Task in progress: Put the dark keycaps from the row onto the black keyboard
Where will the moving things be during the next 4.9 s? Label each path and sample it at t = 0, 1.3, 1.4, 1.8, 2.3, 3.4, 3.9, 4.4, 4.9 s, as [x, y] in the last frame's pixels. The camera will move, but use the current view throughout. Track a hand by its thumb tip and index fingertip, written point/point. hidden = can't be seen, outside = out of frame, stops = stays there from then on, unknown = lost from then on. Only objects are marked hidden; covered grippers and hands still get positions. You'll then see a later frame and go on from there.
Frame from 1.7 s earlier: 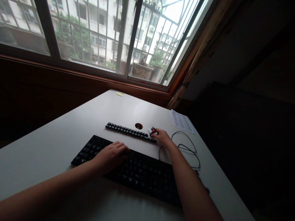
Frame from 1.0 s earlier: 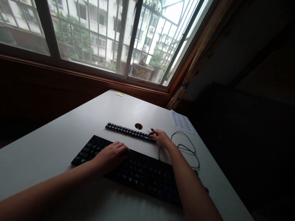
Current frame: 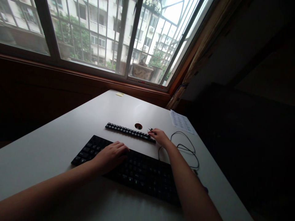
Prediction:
keycap puller: [152, 131] [148, 131] [148, 131] [147, 130] [147, 131] [151, 131] [151, 131] [162, 136] [149, 160]
left hand: [125, 156]/[128, 154] [125, 156]/[129, 153] [125, 156]/[129, 153] [125, 156]/[129, 153] [125, 157]/[129, 153] [125, 156]/[129, 154] [125, 156]/[129, 153] [129, 152]/[129, 147] [130, 150]/[131, 146]
right hand: [150, 134]/[148, 133] [146, 133]/[145, 135] [146, 133]/[145, 135] [144, 132]/[143, 133] [144, 132]/[143, 133] [150, 133]/[149, 136] [149, 133]/[148, 135] [159, 135]/[157, 135] [141, 157]/[138, 150]

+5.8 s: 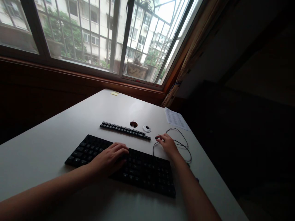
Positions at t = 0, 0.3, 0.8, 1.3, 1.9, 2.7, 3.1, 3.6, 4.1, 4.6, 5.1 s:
keycap puller: [161, 138] [157, 137] [157, 138] [169, 142] [175, 156] [175, 158] [175, 159] [157, 165] [154, 167] [153, 169] [153, 170]
left hand: [124, 160]/[129, 156] [124, 162]/[130, 156] [124, 162]/[130, 156] [124, 162]/[130, 158] [126, 163]/[130, 160] [125, 163]/[131, 160] [126, 163]/[131, 160] [133, 167]/[136, 162] [134, 171]/[137, 164] [134, 174]/[137, 162] [132, 176]/[136, 161]
right hand: [158, 139]/[156, 138] [155, 140]/[152, 139] [154, 141]/[152, 137] [165, 139]/[163, 144] [166, 155]/[170, 159] [168, 156]/[168, 161] [168, 156]/[167, 160] [147, 167]/[146, 167] [142, 170]/[142, 170] [141, 174]/[141, 173] [142, 178]/[141, 174]

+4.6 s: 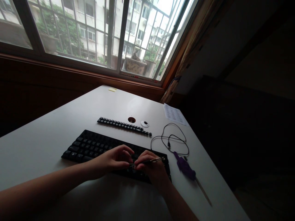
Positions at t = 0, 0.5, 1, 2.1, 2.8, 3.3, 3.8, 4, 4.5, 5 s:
keycap puller: [149, 161] [149, 162] [150, 161] [145, 171] [162, 136] [169, 145] [157, 132] stops
dark keycap: [132, 166] [131, 167] [132, 171] [130, 166] [161, 137] [168, 147] [154, 135] [153, 135] stops
left hand: [130, 166]/[134, 155] [128, 168]/[133, 154] [127, 176]/[135, 157] [128, 165]/[133, 148] [120, 152]/[124, 143] [122, 157]/[125, 148] stops
right hand: [137, 166]/[137, 165] [138, 169]/[137, 166] [142, 165]/[139, 164] [134, 170]/[132, 164] [162, 139]/[161, 137] [169, 148]/[168, 147] [156, 136]/[155, 135] [155, 136]/[154, 135] stops

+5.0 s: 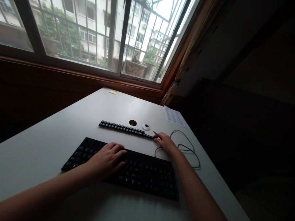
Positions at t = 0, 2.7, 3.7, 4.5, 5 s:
keycap puller: [157, 135] [183, 158] [144, 154] [153, 154] [147, 157]
left hand: [124, 163]/[129, 153] [124, 163]/[128, 154] [128, 158]/[132, 152] stops
right hand: [156, 139]/[154, 138] [175, 159]/[174, 162] [136, 157]/[134, 157] [144, 156]/[144, 158] [143, 159]/[138, 158]

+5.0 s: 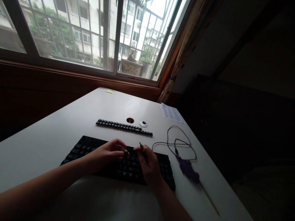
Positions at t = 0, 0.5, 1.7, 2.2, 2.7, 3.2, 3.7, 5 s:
keycap puller: [143, 150] [136, 159] [163, 133] [159, 133] [158, 133] [157, 133] [157, 133] [177, 133]
dark keycap: [126, 153] [127, 155] [158, 135] [155, 135] stops
left hand: [125, 154]/[125, 148] [125, 156]/[126, 149] [125, 154]/[127, 153] [125, 154]/[127, 153] [126, 154]/[127, 153] [125, 154]/[127, 153] [125, 154]/[126, 153] [126, 158]/[128, 157]
right hand: [139, 153]/[135, 152] [129, 161]/[127, 154] [159, 137]/[159, 135] [157, 137]/[156, 134] [156, 136]/[155, 134] [156, 136]/[154, 134] [156, 136]/[154, 134] [175, 134]/[170, 136]

